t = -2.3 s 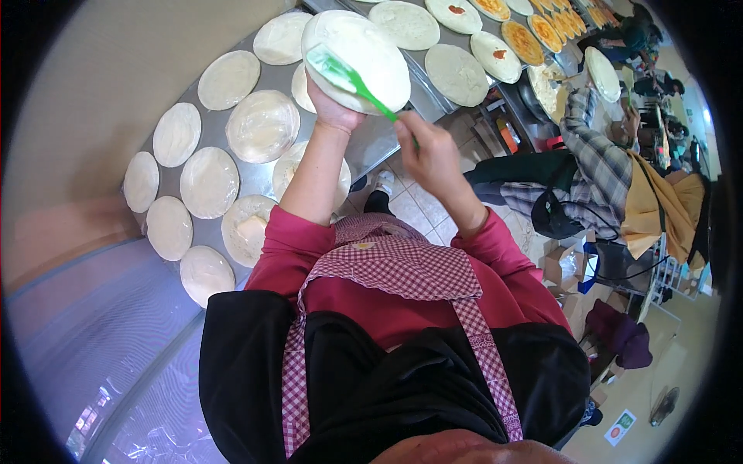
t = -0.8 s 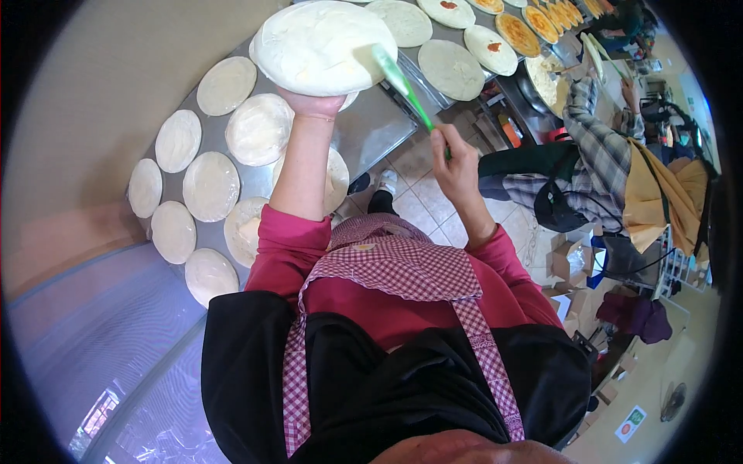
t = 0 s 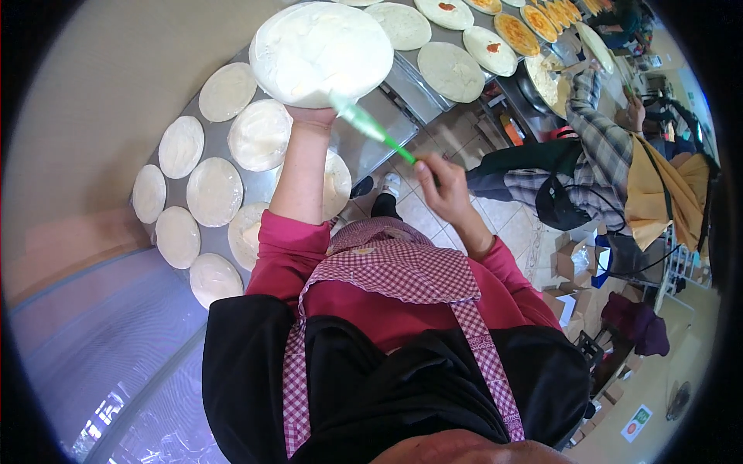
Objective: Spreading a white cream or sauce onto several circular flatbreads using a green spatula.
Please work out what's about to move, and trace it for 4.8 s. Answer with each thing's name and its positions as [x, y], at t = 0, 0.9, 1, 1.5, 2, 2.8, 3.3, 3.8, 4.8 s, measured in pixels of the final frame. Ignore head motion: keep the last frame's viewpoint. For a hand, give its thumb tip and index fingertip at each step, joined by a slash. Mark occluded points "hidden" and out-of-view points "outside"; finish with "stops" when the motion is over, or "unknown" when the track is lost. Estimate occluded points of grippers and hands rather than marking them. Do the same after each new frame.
green spatula: [382, 137] [334, 101] [339, 101] [345, 95] [376, 89] [389, 94] [349, 102] [351, 114] [370, 123]
round flatbread with white cream: [322, 55] [354, 81] [356, 83] [371, 92] [378, 101] [372, 101] [359, 96] [327, 81] [308, 73]
left hand: [273, 64]/[306, 29] [303, 73]/[336, 52] [302, 76]/[337, 53] [318, 79]/[352, 61] [333, 90]/[359, 73] [324, 88]/[350, 69] [310, 80]/[340, 63] [274, 81]/[301, 54] [265, 87]/[291, 52]
right hand: [417, 167]/[415, 164] [383, 138]/[381, 135] [390, 135]/[388, 131] [396, 129]/[397, 126] [419, 128]/[419, 126] [419, 132]/[421, 132] [390, 139]/[394, 135] [387, 150]/[390, 147] [397, 159]/[397, 157]

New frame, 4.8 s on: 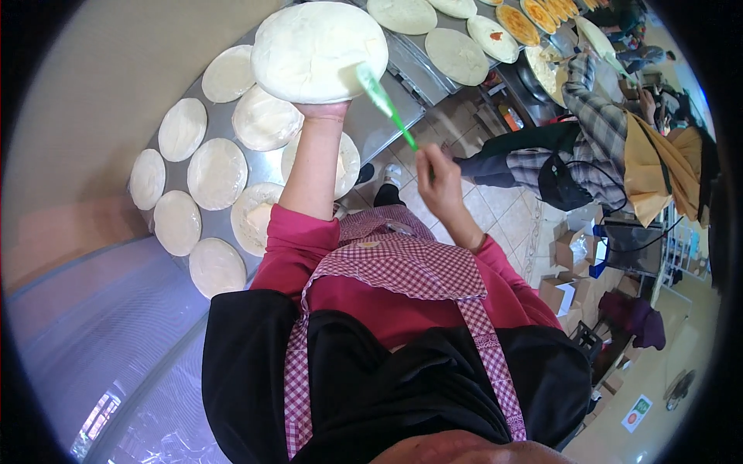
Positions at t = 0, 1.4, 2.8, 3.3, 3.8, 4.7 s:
green spatula: [391, 111] [490, 179] [480, 186] [462, 192] [466, 190] [410, 242]
round flatbread with white cream: [320, 52] [412, 160] [385, 128] [385, 135] stops
round flatbread with white cream: [320, 164] [320, 164] [320, 164] [318, 168] [323, 182] [327, 126]
left hand: [273, 66]/[304, 28] [420, 187]/[442, 170] [397, 184]/[401, 175] [336, 228]/[339, 204] [341, 221]/[338, 200] [305, 220]/[331, 188]
right hand: [419, 154]/[420, 151] [510, 205]/[507, 204] [500, 209]/[495, 214] [482, 213]/[477, 219] [491, 209]/[484, 215] [452, 263]/[453, 260]

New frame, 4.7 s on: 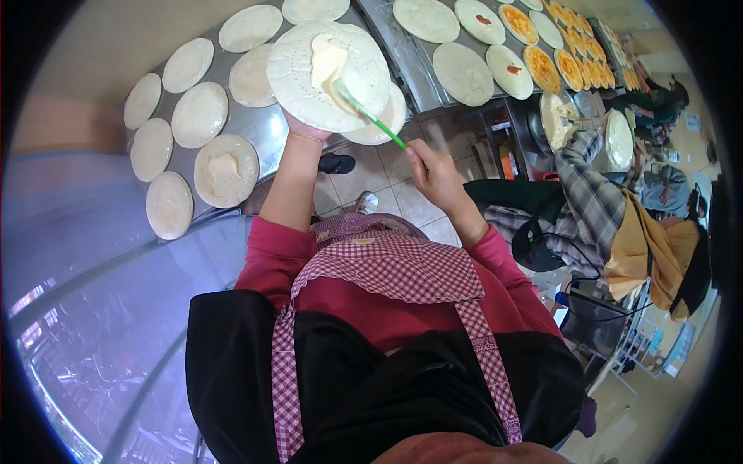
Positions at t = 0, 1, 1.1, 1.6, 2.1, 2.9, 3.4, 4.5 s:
green spatula: [369, 116] [311, 76] [276, 102] [281, 111] [298, 104] [260, 139] [268, 124] [269, 110]
round flatbread with white cream: [329, 77] [265, 40] [266, 44] [275, 62] [284, 65] [292, 63] [295, 60] [312, 76]
left hand: [281, 72]/[315, 46] [212, 47]/[247, 16] [216, 48]/[252, 18] [226, 61]/[264, 36] [234, 63]/[261, 38] [252, 62]/[287, 41] [254, 57]/[293, 37] [260, 58]/[310, 39]
right hand: [408, 152]/[410, 151] [334, 130]/[339, 134] [304, 151]/[311, 153] [304, 156]/[312, 160] [317, 150]/[323, 153] [291, 178]/[295, 178] [298, 170]/[301, 167] [299, 161]/[303, 156]

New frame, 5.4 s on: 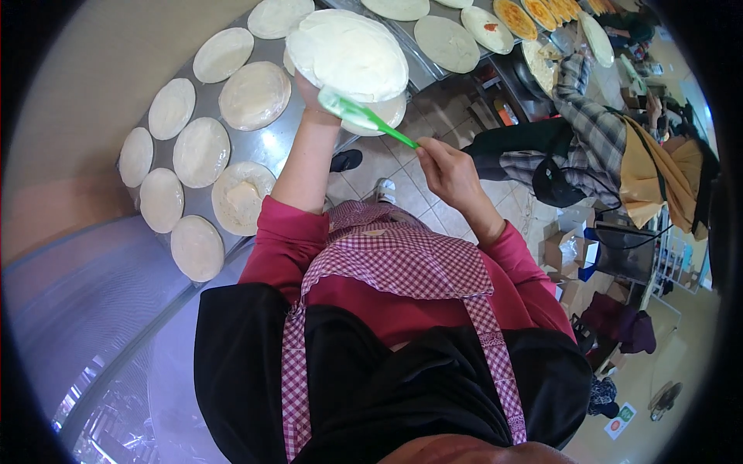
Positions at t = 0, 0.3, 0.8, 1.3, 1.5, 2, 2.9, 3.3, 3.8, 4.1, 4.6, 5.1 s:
green spatula: [374, 118] [386, 113] [380, 114] [429, 43] [423, 51] [371, 68] [394, 134] [439, 69] [456, 54] [423, 104] [422, 68] [379, 91]
round flatbread with white cream: [347, 56] [330, 47] [327, 47] [342, 54] [362, 63] [368, 75] [357, 84] [320, 55] [335, 55] [344, 55] [358, 56] [353, 70]
left hand: [297, 44]/[338, 20] [280, 51]/[317, 16] [282, 56]/[310, 22] [279, 54]/[315, 18] [310, 57]/[344, 33] [324, 51]/[360, 36] [314, 58]/[355, 46] [273, 49]/[314, 22] unknown
right hand: [419, 150]/[422, 145] [415, 152]/[416, 149] [407, 151]/[408, 152] [450, 96]/[445, 101] [445, 99]/[441, 103] [411, 117]/[413, 116] [446, 142]/[443, 134] [467, 111]/[456, 121] [483, 89]/[478, 95] [457, 134]/[455, 134] [448, 102]/[447, 111] [408, 132]/[409, 137]

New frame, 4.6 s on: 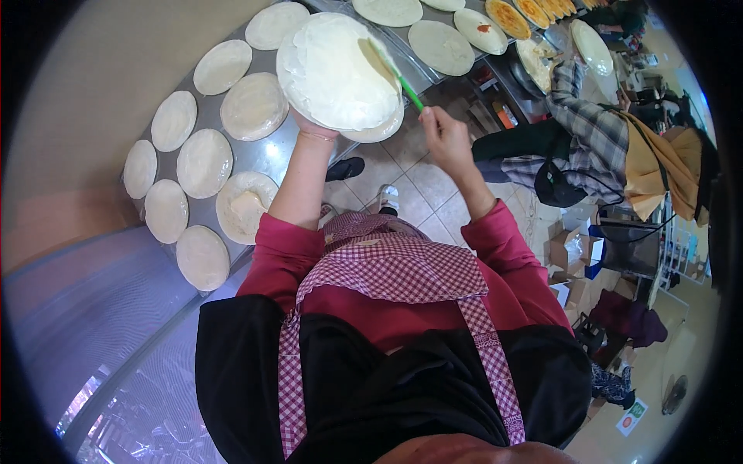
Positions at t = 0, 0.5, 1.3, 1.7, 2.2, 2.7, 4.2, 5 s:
green spatula: [399, 79] [357, 105] [326, 129] [342, 121] [359, 127] [366, 123] [318, 109] [353, 87]
round flatbread with white cream: [339, 72] [335, 86] [322, 87] [331, 80] [335, 84] [302, 73] [317, 76] [337, 97]
left hand: [288, 76]/[315, 48] [291, 77]/[323, 52] [274, 77]/[322, 56] [280, 70]/[328, 48] [294, 64]/[332, 50] [248, 69]/[280, 37] [268, 67]/[305, 41] [295, 67]/[334, 54]
right hand: [426, 110]/[427, 119] [385, 142]/[387, 146] [369, 154]/[373, 154] [390, 140]/[393, 135] [409, 133]/[411, 127] [412, 134]/[414, 126] [362, 141]/[362, 140] [404, 108]/[406, 103]

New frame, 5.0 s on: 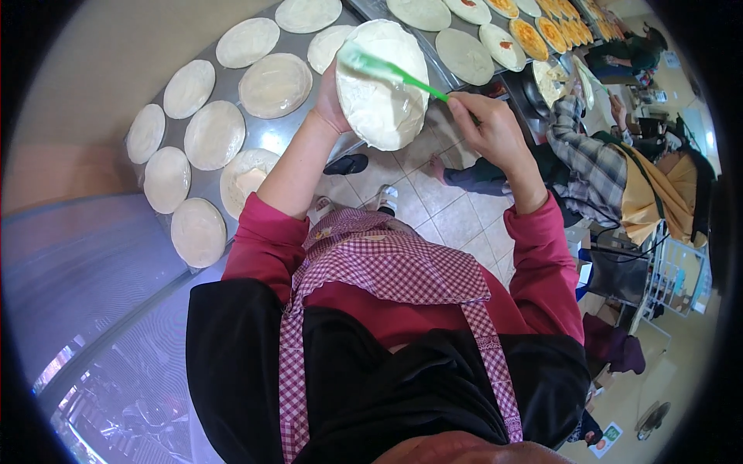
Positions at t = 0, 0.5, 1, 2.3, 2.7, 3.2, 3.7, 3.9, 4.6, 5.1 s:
green spatula: [404, 77] [391, 95] [388, 100] [424, 73] [409, 59] [397, 80] [414, 101] [440, 69] [380, 108] [368, 104]
round flatbread with white cream: [382, 85] [378, 93] [362, 81] [347, 57] [375, 86] [375, 95] [357, 77] [350, 72] [358, 98] [359, 100]
left hand: [344, 48]/[387, 42] [337, 56]/[380, 53] [316, 52]/[351, 35] [294, 51]/[326, 21] [322, 63]/[362, 44] [332, 65]/[370, 55] [318, 59]/[352, 42] [309, 59]/[346, 38] [323, 73]/[355, 60] [322, 75]/[356, 61]
right hand: [452, 105]/[452, 101] [443, 111]/[440, 106] [429, 127]/[428, 121] [444, 118]/[423, 123] [447, 97]/[439, 106] [436, 115]/[434, 111] [443, 132]/[437, 130] [458, 111]/[441, 117] [420, 132]/[415, 129] [413, 126]/[411, 124]

